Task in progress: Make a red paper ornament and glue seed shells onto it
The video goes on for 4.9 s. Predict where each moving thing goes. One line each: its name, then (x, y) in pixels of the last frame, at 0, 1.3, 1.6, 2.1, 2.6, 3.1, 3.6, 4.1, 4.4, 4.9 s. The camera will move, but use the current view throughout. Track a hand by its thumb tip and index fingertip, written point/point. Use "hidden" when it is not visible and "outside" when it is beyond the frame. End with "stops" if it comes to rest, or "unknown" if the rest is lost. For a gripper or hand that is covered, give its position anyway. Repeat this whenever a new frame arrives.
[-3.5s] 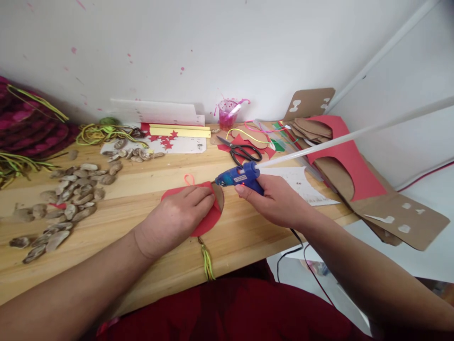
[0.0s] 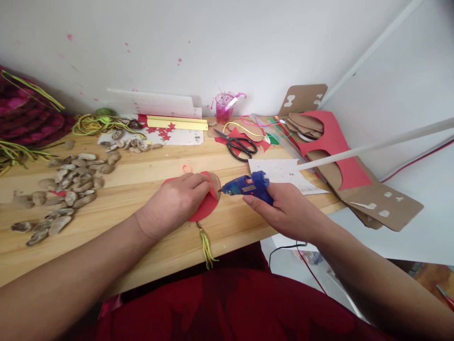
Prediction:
blue hot glue gun: (251, 187) (268, 182) (274, 180) (271, 176) (273, 177) (275, 179) (278, 180) stops
left hand: (205, 192)/(210, 194) (211, 194)/(213, 190) (202, 196)/(216, 183) (202, 194)/(219, 181) (200, 193)/(217, 179) (203, 194)/(218, 179) (214, 209)/(228, 194) (209, 215)/(225, 197) (204, 219)/(219, 200) (208, 229)/(222, 209)
right hand: (245, 196)/(264, 207) (262, 187)/(259, 204) (272, 182)/(262, 198) (273, 177)/(259, 194) (274, 179)/(259, 195) (276, 181)/(260, 195) (279, 182)/(263, 195) stops

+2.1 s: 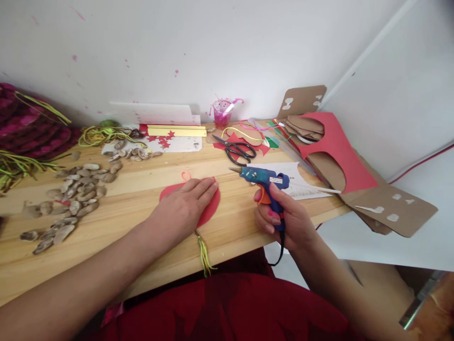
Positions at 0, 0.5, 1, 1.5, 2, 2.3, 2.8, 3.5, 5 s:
blue hot glue gun: (268, 182) (270, 183) (271, 185) (274, 186) (275, 187) (276, 188) (276, 186) (274, 186) (272, 185)
red paper ornament with tassel: (194, 202) (194, 201) (193, 202) (191, 200) (192, 204) (192, 203) (193, 201) (193, 201) (177, 197)
left hand: (201, 200)/(217, 187) (199, 199)/(216, 184) (201, 200)/(216, 185) (212, 215)/(226, 200) (207, 222)/(223, 203) (202, 226)/(217, 206) (206, 236)/(221, 215) (207, 206)/(216, 190) (196, 212)/(193, 176)
right hand: (270, 183)/(256, 200) (270, 185)/(256, 201) (272, 187)/(257, 201) (275, 188)/(260, 201) stops

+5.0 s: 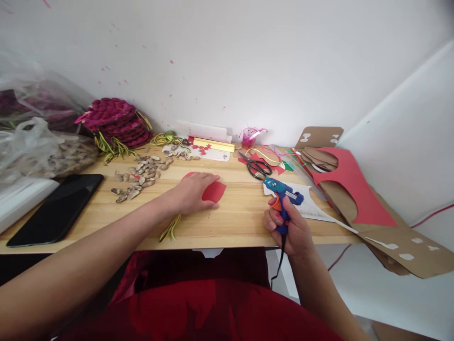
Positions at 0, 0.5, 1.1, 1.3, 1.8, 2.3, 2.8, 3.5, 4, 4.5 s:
blue hot glue gun: (281, 192) (280, 193) (251, 188) (239, 185) (240, 184) (249, 182) (249, 182) (251, 186) (227, 188) (222, 185)
red paper ornament with tassel: (205, 190) (199, 207) (196, 213) (195, 213) (196, 208) (206, 205) (205, 207) (203, 207) (200, 206) (200, 205)
left hand: (217, 205)/(219, 178) (214, 237)/(223, 230) (180, 210)/(184, 196) (181, 201)/(186, 192) (192, 227)/(200, 195) (201, 216)/(211, 206) (202, 203)/(204, 206) (200, 201)/(208, 203) (185, 207)/(199, 206) (184, 206)/(198, 205)
right hand: (284, 196)/(272, 203) (284, 196)/(271, 204) (253, 186)/(241, 194) (240, 184)/(229, 190) (241, 183)/(230, 190) (250, 181)/(239, 194) (250, 179)/(238, 190) (252, 184)/(239, 198) (222, 192)/(225, 210) (216, 189)/(224, 204)

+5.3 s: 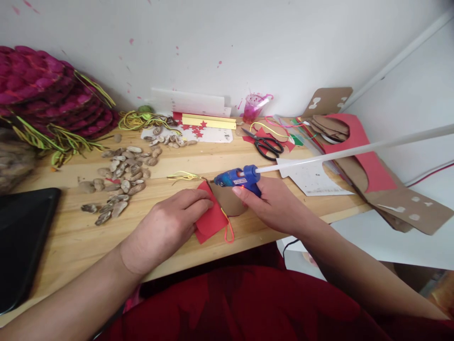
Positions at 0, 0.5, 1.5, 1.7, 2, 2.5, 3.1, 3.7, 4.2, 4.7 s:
blue hot glue gun: (240, 178) (244, 182) (262, 208) (266, 213) (267, 213) (266, 211) (287, 201) (287, 190) stops
left hand: (197, 211)/(214, 206) (199, 211)/(214, 206) (204, 210)/(216, 202) (207, 209)/(215, 198) (206, 209)/(216, 201) (207, 208)/(214, 199) (208, 207)/(216, 176) (207, 210)/(217, 193) (207, 209)/(215, 191) (204, 211)/(222, 193)
right hand: (235, 187)/(253, 200) (239, 191)/(257, 204) (259, 218)/(276, 231) (261, 222)/(281, 237) (264, 222)/(284, 238) (262, 221)/(282, 237) (285, 204)/(278, 224) (297, 190)/(273, 207) (288, 190)/(269, 207) (287, 188)/(270, 206)

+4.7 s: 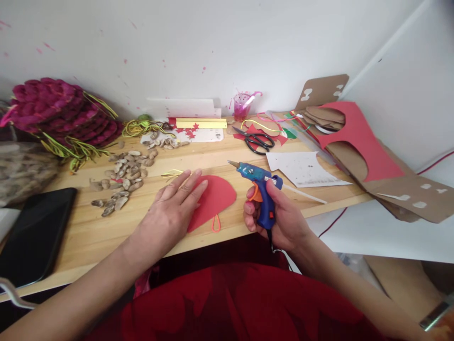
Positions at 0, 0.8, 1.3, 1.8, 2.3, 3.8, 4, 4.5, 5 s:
blue hot glue gun: (262, 182) (260, 181) (260, 181) (258, 183) (257, 182) (259, 173) (259, 170) (261, 165) (259, 162)
left hand: (192, 204)/(209, 187) (183, 187)/(176, 180) (155, 178)/(154, 193) (214, 224)/(217, 189) (216, 250)/(229, 206) (207, 229)/(219, 203) (208, 230)/(219, 199) (206, 210)/(211, 190) (209, 210)/(213, 190)
right hand: (264, 177)/(250, 196) (262, 177)/(249, 196) (264, 178)/(250, 196) (262, 176)/(249, 196) (260, 178)/(247, 195) (260, 166)/(248, 180) (262, 162)/(249, 181) (263, 160)/(250, 177) (262, 154)/(248, 173)

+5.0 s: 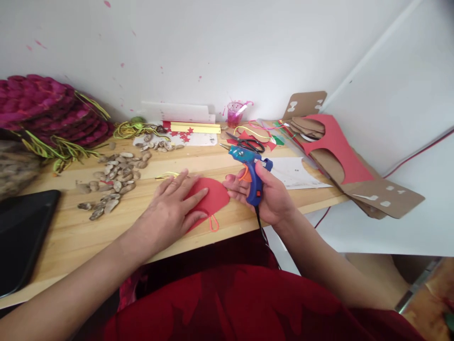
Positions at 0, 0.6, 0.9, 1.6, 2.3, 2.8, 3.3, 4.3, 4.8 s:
blue hot glue gun: (252, 165) (256, 165) (255, 172) (260, 183) (257, 180) (254, 170) (234, 170) (227, 170) (227, 171)
left hand: (203, 211)/(208, 192) (202, 188)/(223, 178) (205, 190)/(222, 182) (203, 191)/(222, 181) (207, 191)/(226, 181) (201, 189)/(203, 196) (202, 194)/(204, 202) (202, 196)/(204, 204) unknown
right hand: (254, 157)/(242, 175) (261, 162)/(246, 178) (259, 167)/(243, 184) (262, 182)/(247, 196) (261, 175)/(244, 192) (253, 164)/(242, 185) (228, 175)/(237, 191) (220, 176)/(233, 187) (219, 177)/(231, 188)

